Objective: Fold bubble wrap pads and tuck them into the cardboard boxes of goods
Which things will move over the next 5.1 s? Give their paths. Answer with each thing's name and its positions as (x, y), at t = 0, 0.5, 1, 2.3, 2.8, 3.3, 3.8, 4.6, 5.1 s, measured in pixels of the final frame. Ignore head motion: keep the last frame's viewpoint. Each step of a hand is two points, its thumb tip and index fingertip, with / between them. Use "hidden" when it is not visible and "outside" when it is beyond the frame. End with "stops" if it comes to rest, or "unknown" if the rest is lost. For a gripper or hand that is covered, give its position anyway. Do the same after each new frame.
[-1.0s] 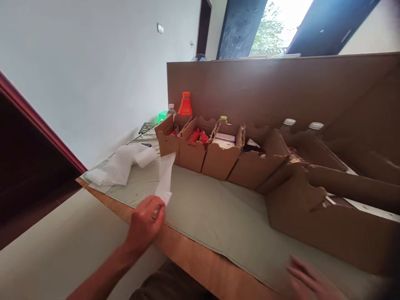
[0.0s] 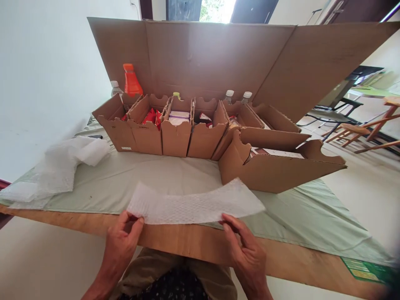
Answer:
narrow bubble wrap strip: (195, 207) (206, 213) (208, 216) (207, 233) (202, 199) (200, 197) (207, 203) (207, 207) (206, 212)
left hand: (142, 217)/(141, 220) (165, 220)/(169, 217) (173, 212)/(174, 196) (202, 223)/(209, 216) (188, 219)/(188, 203) (185, 220)/(186, 201) (189, 230)/(198, 226) (192, 223)/(197, 219) (195, 223)/(200, 215)
right hand: (224, 224)/(220, 215) (242, 234)/(235, 221) (247, 238)/(244, 222) unknown

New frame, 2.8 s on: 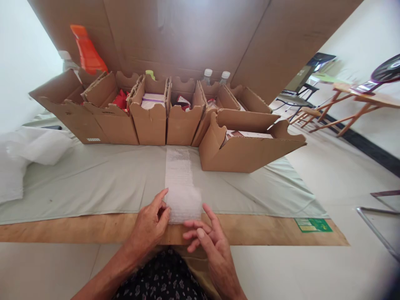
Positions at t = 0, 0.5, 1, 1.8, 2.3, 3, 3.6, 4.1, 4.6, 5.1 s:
narrow bubble wrap strip: (181, 186) (179, 184) (186, 190) (185, 193) (184, 198) (176, 208) (193, 222) (305, 116) hidden hidden
left hand: (167, 208)/(168, 191) (166, 209)/(166, 190) (168, 219)/(177, 213) (171, 211)/(176, 206) (174, 211)/(179, 202) (175, 207)/(166, 188) (192, 232)/(191, 203) (180, 214)/(185, 201) (181, 214)/(188, 207) (181, 214)/(188, 208)
right hand: (202, 226)/(202, 205) (191, 225)/(181, 216) (192, 216)/(184, 214) (195, 213)/(188, 206) (194, 211)/(188, 204) (191, 211)/(185, 206) (203, 216)/(201, 213) (321, 114)/(323, 110) unknown

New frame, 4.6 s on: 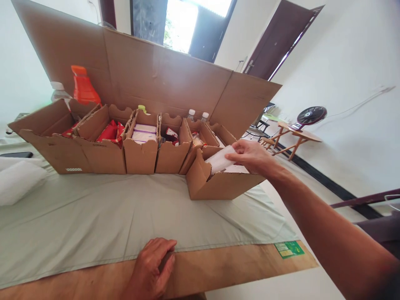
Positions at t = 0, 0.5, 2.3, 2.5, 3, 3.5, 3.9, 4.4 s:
cardboard bin with white carton: (222, 177) (222, 177) (243, 195) (253, 188) (254, 185) (251, 163) (245, 157) (239, 155)

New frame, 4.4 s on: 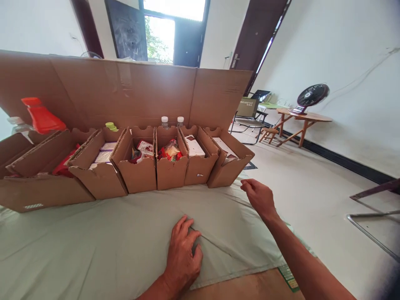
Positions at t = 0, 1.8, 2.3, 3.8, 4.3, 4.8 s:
wide bubble wrap sheet: outside outside outside outside outside (54, 277)
labeled cardboard bin with white carton: (199, 155) (206, 264) (164, 231) (128, 221) (105, 223) (105, 223)
left hand: (192, 245)/(201, 235) outside/(162, 276) outside/(100, 256) (72, 241)/(89, 212) outside outside/(10, 271)
right hand: (239, 180)/(236, 183) outside/(216, 292) (204, 271)/(211, 240) (162, 254)/(176, 221) unknown

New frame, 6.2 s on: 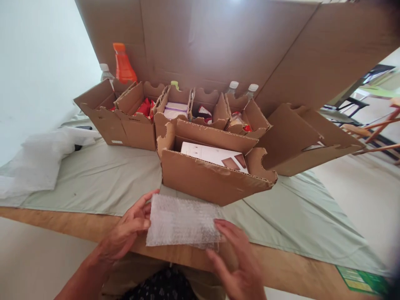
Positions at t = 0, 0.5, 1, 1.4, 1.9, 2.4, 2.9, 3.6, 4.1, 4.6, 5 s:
wide bubble wrap sheet: (184, 222) (180, 231) (162, 247) (174, 244) (177, 238) (174, 241) (180, 227) (179, 226) (179, 246) (178, 240) (178, 238)
left hand: (152, 218)/(159, 193) (150, 226)/(155, 202) (150, 214)/(155, 214) (148, 212)/(142, 193) (167, 241)/(171, 213) (126, 264)/(153, 249) (144, 231)/(147, 223) (150, 221)/(145, 224) (168, 198)/(173, 191) (145, 288)/(168, 278) (159, 272)/(171, 269)
right hand: (210, 247)/(214, 226) (214, 229)/(205, 225) (208, 221)/(202, 206) (219, 218)/(217, 205) (186, 240)/(187, 216) (217, 272)/(199, 254) (216, 246)/(213, 248) (209, 225)/(211, 225) (190, 285)/(186, 258) (184, 287)/(179, 264) outside/(200, 271)

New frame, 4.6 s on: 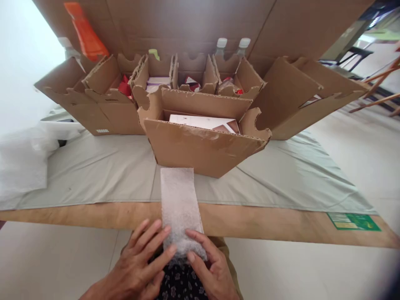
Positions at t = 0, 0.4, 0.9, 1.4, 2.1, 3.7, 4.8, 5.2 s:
wide bubble wrap sheet: (181, 213) (180, 212) (179, 203) (179, 212) (180, 209) (171, 86) (165, 111) hidden
left hand: (154, 256)/(173, 245) (164, 242)/(175, 238) (165, 217)/(169, 207) (163, 232)/(172, 224) (161, 224)/(154, 198) (166, 214)/(170, 198) (166, 213)/(174, 204) (163, 209)/(171, 199)
right hand: (189, 251)/(184, 233) (202, 264)/(202, 235) (192, 232)/(188, 220) (190, 231)/(179, 223) (192, 219)/(184, 211) (202, 85)/(178, 76) (177, 108)/(160, 121) unknown

